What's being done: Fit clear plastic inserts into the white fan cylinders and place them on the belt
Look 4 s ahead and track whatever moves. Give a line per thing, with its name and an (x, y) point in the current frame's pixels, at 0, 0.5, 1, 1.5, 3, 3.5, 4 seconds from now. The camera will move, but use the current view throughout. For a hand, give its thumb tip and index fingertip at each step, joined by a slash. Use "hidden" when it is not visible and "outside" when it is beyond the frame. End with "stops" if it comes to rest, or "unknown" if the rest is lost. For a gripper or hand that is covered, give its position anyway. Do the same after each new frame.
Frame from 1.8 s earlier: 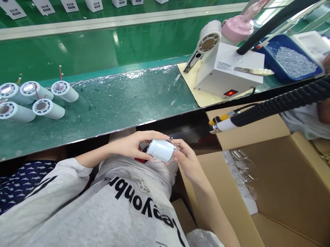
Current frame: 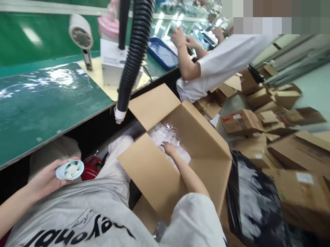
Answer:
white fan cylinder: (70, 170) (50, 168) (63, 168) (70, 161) (72, 170) (76, 171) (74, 172)
clear plastic insert: hidden (173, 146) (94, 161) (81, 159) (82, 167) (89, 168) (87, 170)
left hand: (70, 163)/(77, 161) (60, 158)/(60, 158) (73, 151)/(81, 157) (76, 177)/(81, 151) (61, 194)/(77, 157) (62, 194)/(77, 158) (63, 192)/(75, 160)
right hand: (161, 144)/(162, 142) (170, 138)/(173, 145) (93, 169)/(88, 153) (78, 156)/(82, 166) (76, 169)/(86, 156) (83, 158)/(91, 161) (80, 153)/(74, 176)

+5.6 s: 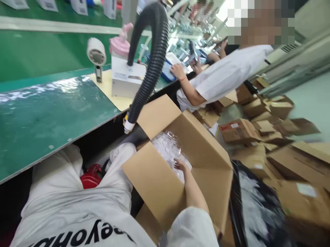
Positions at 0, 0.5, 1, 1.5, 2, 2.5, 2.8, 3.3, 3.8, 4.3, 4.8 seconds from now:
white fan cylinder: hidden hidden (30, 167) (76, 164) (80, 169) (77, 176) (77, 179) (94, 160) (126, 141) (106, 161) (91, 178)
clear plastic insert: hidden hidden hidden (91, 164) (89, 167) (92, 173) (91, 176) (104, 162) (130, 149) (117, 162) (104, 177)

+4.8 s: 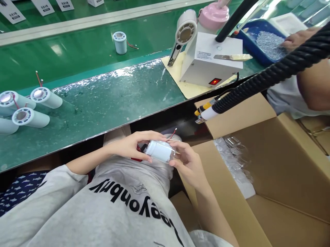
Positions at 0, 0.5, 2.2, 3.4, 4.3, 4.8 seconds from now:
white fan cylinder: (159, 151) (157, 152) (129, 141) (149, 143) (148, 148) (149, 149)
clear plastic insert: hidden hidden hidden (158, 144) (160, 149) (160, 150)
left hand: (153, 164)/(169, 142) (152, 166)/(168, 144) (133, 133)/(134, 135) (149, 155)/(157, 136) (145, 162)/(158, 138) (144, 164)/(158, 139)
right hand: (166, 160)/(168, 146) (171, 153)/(167, 146) unknown

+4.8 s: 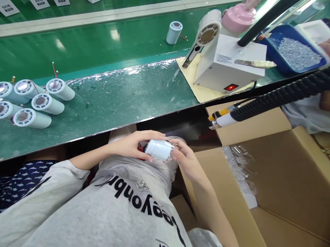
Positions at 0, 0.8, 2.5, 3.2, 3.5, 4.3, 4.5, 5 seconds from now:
white fan cylinder: (159, 150) (160, 151) (132, 37) stops
white fan cylinder: (60, 89) (60, 89) hidden (56, 93) (114, 104) (159, 142) (161, 141) (161, 145)
clear plastic insert: hidden hidden hidden hidden (202, 144) (170, 145) (172, 142) (172, 149)
left hand: (153, 164)/(169, 140) (155, 163)/(168, 142) (139, 46)/(129, 30) (73, 95)/(61, 93) (114, 94)/(121, 107) (160, 155)/(166, 136) (161, 152)/(168, 133) (159, 159)/(171, 135)
right hand: (171, 148)/(167, 143) (175, 140)/(154, 149) unknown

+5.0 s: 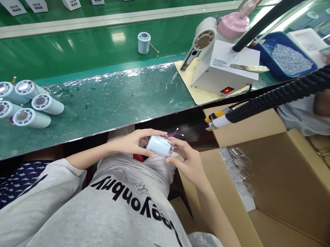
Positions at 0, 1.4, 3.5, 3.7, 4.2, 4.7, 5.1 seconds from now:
white fan cylinder: (159, 145) (160, 153) (120, 39) stops
white fan cylinder: (48, 104) (48, 104) (48, 104) (46, 110) (129, 126) (146, 139) (151, 137)
clear plastic insert: hidden hidden hidden hidden (182, 145) (162, 141) (161, 140)
left hand: (157, 159)/(169, 135) (153, 164)/(168, 145) (56, 91)/(44, 89) (61, 105)/(45, 106) (133, 108)/(137, 126) (153, 142)/(155, 138) (156, 150)/(160, 134)
right hand: (162, 158)/(165, 143) (170, 139)/(156, 153) unknown

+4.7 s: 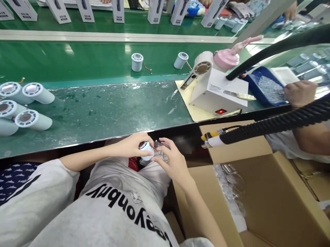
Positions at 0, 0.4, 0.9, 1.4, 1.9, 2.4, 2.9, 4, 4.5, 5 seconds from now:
white fan cylinder: (146, 150) (151, 149) (154, 152) (154, 158) (155, 161) (155, 161) (155, 163) (159, 163) (156, 165) (158, 168)
clear plastic insert: (161, 154) (160, 153) (163, 156) (166, 162) (166, 164) (166, 165) (166, 168) (166, 165) (163, 168) (165, 172)
left hand: (152, 154)/(154, 150) (154, 163)/(159, 146) (153, 163)/(161, 145) (150, 172)/(164, 149) (149, 174)/(165, 152) (149, 175)/(166, 153) (147, 175)/(166, 153) (149, 179)/(168, 152) (150, 173)/(162, 147) (150, 185)/(167, 157)
right hand: (151, 157)/(155, 153) (156, 152)/(158, 160) (157, 163)/(158, 156) (159, 171)/(162, 155) (162, 170)/(164, 155) (168, 164)/(163, 155) (170, 157)/(158, 159) (164, 176)/(161, 154) (166, 168)/(157, 155) (173, 165)/(158, 160)

